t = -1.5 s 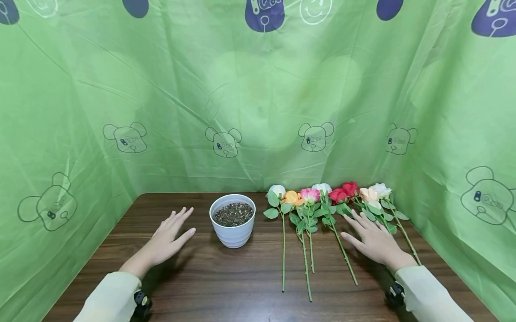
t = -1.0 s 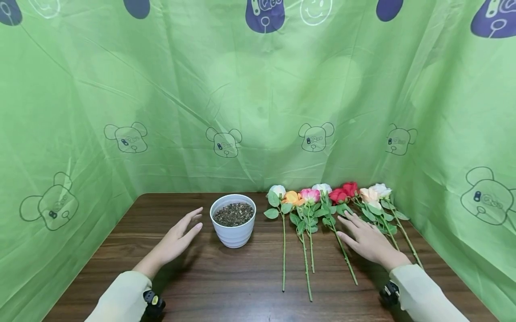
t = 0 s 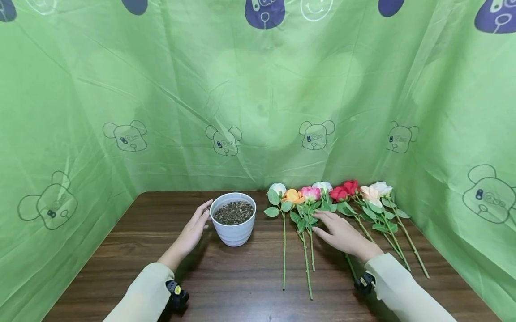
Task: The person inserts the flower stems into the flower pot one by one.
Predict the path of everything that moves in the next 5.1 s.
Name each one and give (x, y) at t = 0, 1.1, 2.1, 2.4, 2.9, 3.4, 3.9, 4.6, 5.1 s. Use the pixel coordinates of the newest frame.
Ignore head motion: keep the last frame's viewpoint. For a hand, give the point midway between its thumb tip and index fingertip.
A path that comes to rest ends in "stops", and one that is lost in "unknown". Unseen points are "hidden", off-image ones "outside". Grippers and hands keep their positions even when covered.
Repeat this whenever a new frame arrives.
white rose: (284, 216) (284, 216) (277, 212) (278, 205) (273, 184) (266, 158) (260, 139) (236, 144) (223, 155)
right hand: (312, 223) (283, 239) (280, 246) (279, 237) (274, 220) (263, 200) (251, 180) (225, 177) (218, 183)

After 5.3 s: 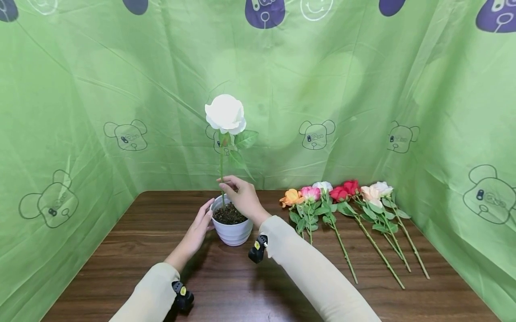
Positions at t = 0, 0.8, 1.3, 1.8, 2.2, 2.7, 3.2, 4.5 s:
white rose: (222, 154) (223, 156) (208, 169) (219, 167) (216, 165) stops
right hand: (217, 183) (217, 190) (218, 196) (220, 198) (221, 199) (223, 199) (219, 196) (219, 196)

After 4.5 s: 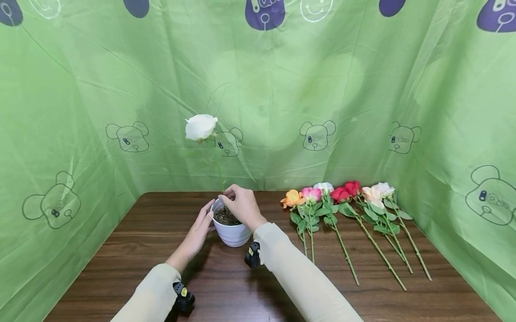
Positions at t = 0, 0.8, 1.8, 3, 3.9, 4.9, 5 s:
pink rose: (311, 220) (311, 220) (311, 220) (311, 220) (310, 220) (308, 207) (308, 206)
right hand: (219, 197) (222, 192) (252, 211) (310, 231) (311, 238) (311, 228) (310, 226)

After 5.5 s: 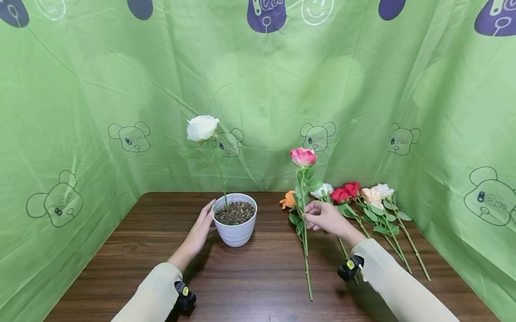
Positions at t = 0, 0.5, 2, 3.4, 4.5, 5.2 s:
pink rose: (303, 193) (287, 179) (246, 156) (235, 164) (227, 170) (229, 169)
right hand: (304, 216) (287, 201) (239, 175) (228, 183) (228, 193) (228, 195)

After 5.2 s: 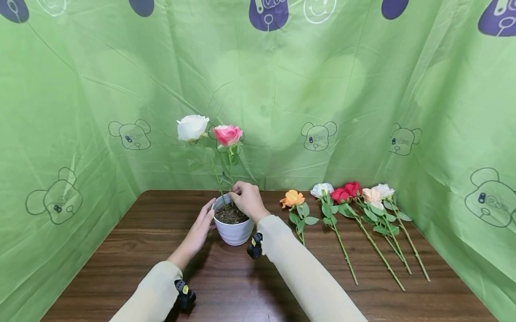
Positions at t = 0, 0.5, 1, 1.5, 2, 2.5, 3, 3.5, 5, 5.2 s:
right hand: (228, 194) (227, 196) (229, 197) (228, 198) (226, 197) (226, 197) (234, 197) (242, 198) (297, 241) (300, 248)

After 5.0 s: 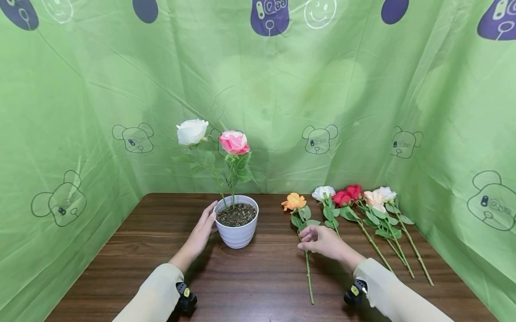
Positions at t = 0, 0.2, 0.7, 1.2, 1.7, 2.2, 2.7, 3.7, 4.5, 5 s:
orange rose: (302, 225) (302, 225) (304, 236) (291, 233) (290, 230) (290, 216) (295, 196) (283, 163) (239, 155) (229, 169)
right hand: (299, 243) (302, 250) (306, 255) (306, 257) (301, 254) (301, 243) (298, 230) (270, 195) (230, 187) (221, 190)

